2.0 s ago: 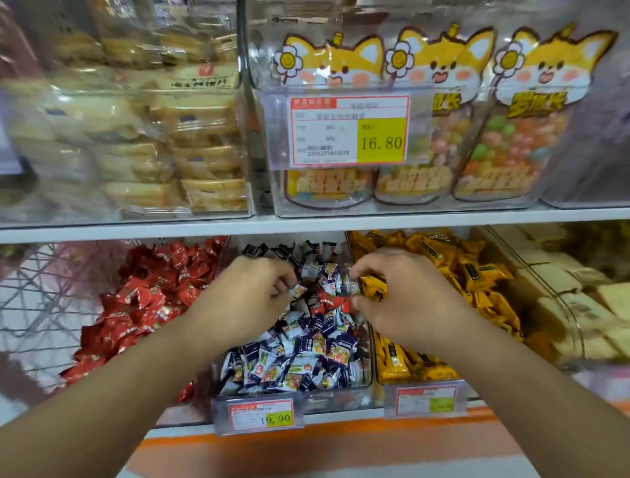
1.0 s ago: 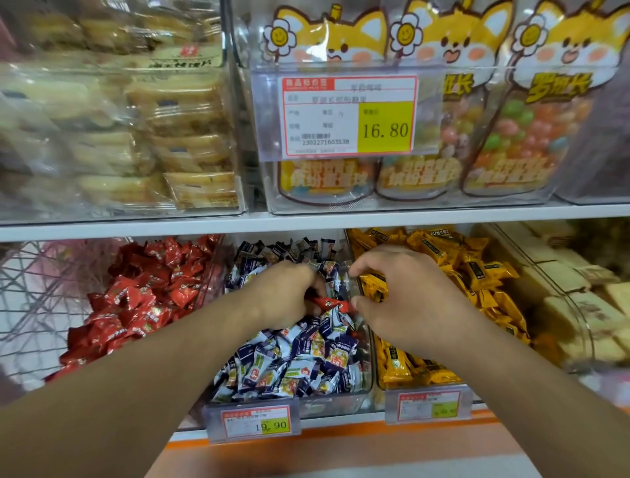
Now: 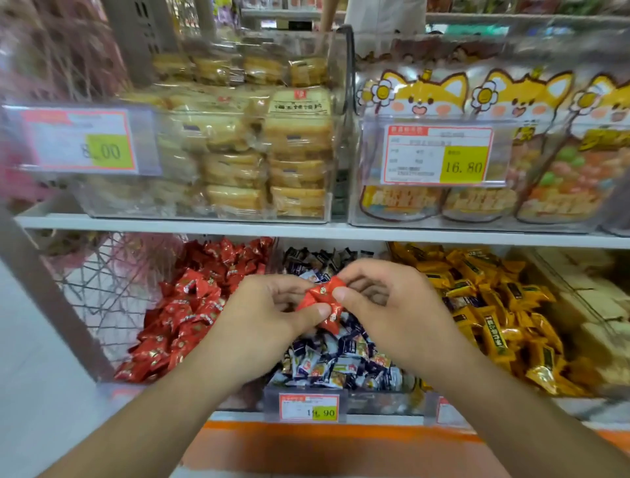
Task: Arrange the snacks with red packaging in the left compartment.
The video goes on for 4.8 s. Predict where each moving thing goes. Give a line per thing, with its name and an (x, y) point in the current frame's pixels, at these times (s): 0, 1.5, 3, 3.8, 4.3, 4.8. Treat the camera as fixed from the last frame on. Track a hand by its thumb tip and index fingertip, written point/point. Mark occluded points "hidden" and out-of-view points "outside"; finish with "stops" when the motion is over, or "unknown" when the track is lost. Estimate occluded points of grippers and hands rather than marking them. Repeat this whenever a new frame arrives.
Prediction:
red wrapped candy: (402, 318) (402, 318) (402, 318) (400, 329) (403, 325) (345, 287)
left hand: (327, 310)/(330, 304) (372, 313)/(374, 300) (361, 339)/(363, 332) (378, 348)/(383, 318) (383, 328)/(383, 311) (336, 300)/(330, 282)
right hand: (336, 291)/(333, 296) (398, 304)/(397, 271) (398, 300)/(400, 269) (398, 301)/(398, 269) (398, 301)/(399, 270) (382, 300)/(379, 267)

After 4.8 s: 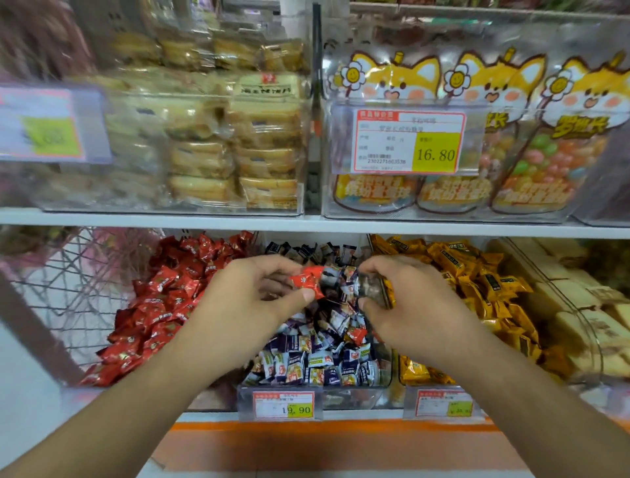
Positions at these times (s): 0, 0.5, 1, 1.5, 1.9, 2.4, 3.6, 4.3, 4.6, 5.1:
left hand: (314, 295)/(307, 277) (200, 294)/(184, 247) (340, 329)/(349, 310) (335, 327)/(356, 319) (347, 332)/(358, 329) (347, 315)/(353, 320) (344, 370)/(350, 342) (355, 342)/(364, 340) (338, 342)/(358, 326) (339, 327)/(344, 325)
right hand: (361, 294)/(359, 261) (342, 298)/(339, 267) (379, 289)/(374, 262) (378, 286)/(377, 256) (378, 286)/(378, 256) (379, 285)/(378, 257) (377, 291)/(376, 276) (377, 287)/(377, 256) (376, 287)/(377, 256) (376, 288)/(377, 264)

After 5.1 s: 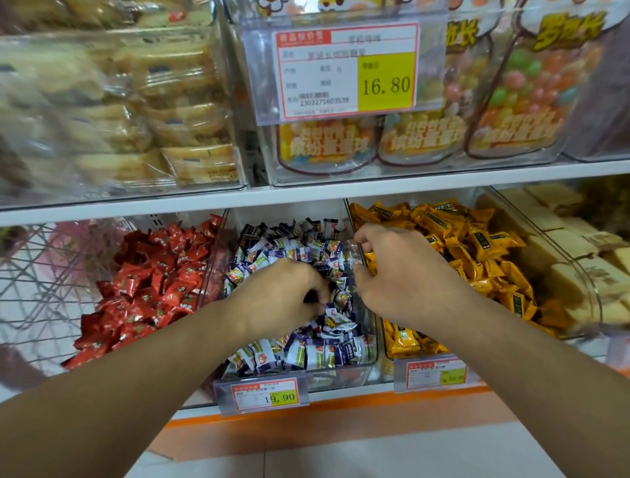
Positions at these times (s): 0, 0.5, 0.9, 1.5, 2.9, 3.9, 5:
yellow wrapped snack: hidden (334, 320) (335, 320) (322, 271) hidden hidden hidden
left hand: (322, 306)/(327, 303) (324, 315)/(342, 310) (321, 307)/(333, 314) (300, 272)/(300, 271) (317, 325)/(340, 306) (309, 321)/(322, 314) (231, 316)/(233, 258)
right hand: (356, 261)/(356, 235) (354, 261)/(355, 232) (355, 261)/(355, 234) (324, 277)/(315, 265) (348, 280)/(341, 256) (352, 281)/(347, 266) (245, 349)/(233, 300)

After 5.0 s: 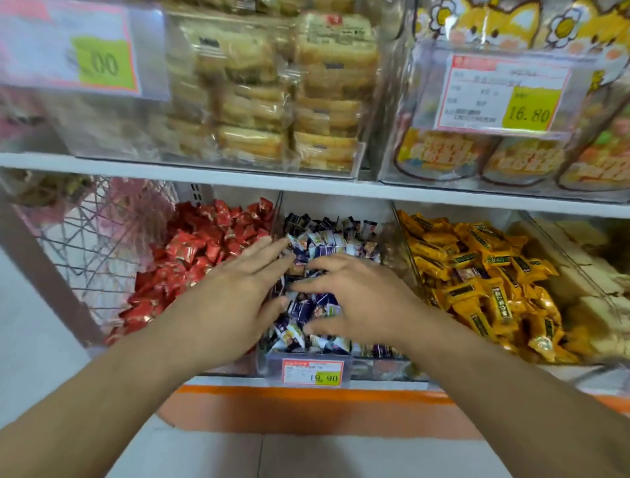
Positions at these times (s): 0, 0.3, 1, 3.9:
left hand: (291, 295)/(296, 243) (288, 294)/(294, 242) (289, 294)/(297, 245) (315, 288)/(319, 253)
right hand: (298, 328)/(286, 282) (335, 290)/(330, 275) (351, 286)/(337, 272) (364, 262)/(359, 267)

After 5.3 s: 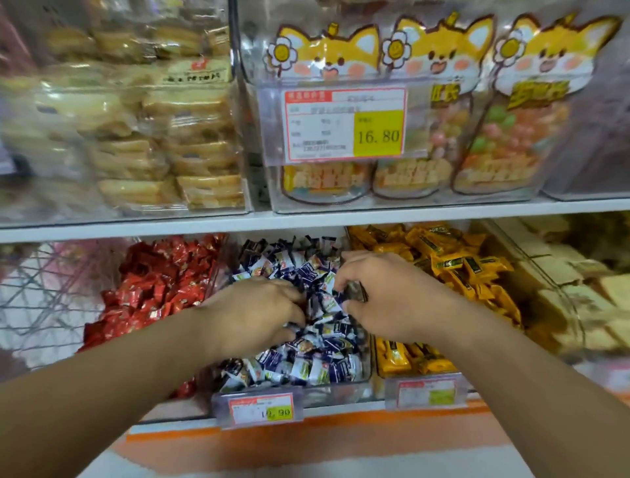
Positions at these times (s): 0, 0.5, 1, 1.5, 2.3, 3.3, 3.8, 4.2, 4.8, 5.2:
red wrapped candy: hidden hidden hidden hidden (318, 316) (320, 318) (252, 270) hidden hidden hidden
left hand: (302, 332)/(313, 319) (322, 315)/(335, 293) (288, 341)/(285, 331) (333, 317)/(341, 307) (312, 307)/(318, 301) (322, 308)/(319, 310) (247, 278)/(241, 271) (166, 302)/(174, 268) (208, 321)/(215, 267) (210, 320)/(217, 265)
right hand: (343, 299)/(329, 286) (341, 298)/(333, 285) (344, 296)/(335, 284) (344, 297)/(338, 295) (345, 296)/(337, 290) (346, 295)/(336, 290) (336, 295)/(328, 284) (307, 296)/(296, 272) (278, 314)/(274, 300) (252, 315)/(249, 286)

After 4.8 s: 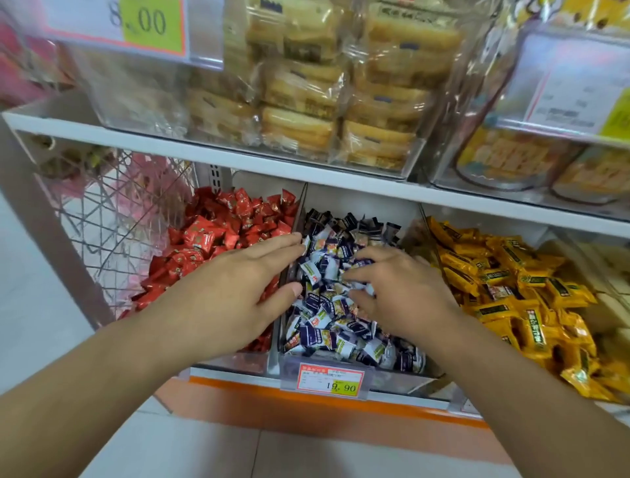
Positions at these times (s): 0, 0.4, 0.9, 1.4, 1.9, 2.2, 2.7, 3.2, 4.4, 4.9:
red wrapped candy: hidden hidden hidden hidden (325, 303) (325, 303) (329, 278) hidden hidden hidden
left hand: (300, 282)/(308, 229) (301, 282)/(311, 228) (296, 281)/(310, 230) (299, 281)/(312, 230) (298, 281)/(312, 231) (299, 282)/(312, 232) (305, 284)/(312, 236) (237, 244)/(236, 208) (303, 293)/(317, 254) (304, 293)/(317, 255)
right hand: (348, 290)/(341, 276) (328, 286)/(324, 255) (342, 298)/(333, 285) (310, 323)/(291, 299) (349, 290)/(346, 280) (341, 300)/(323, 284) (338, 273)/(334, 276) (341, 268)/(328, 262) (325, 303)/(314, 297) (345, 295)/(336, 302)

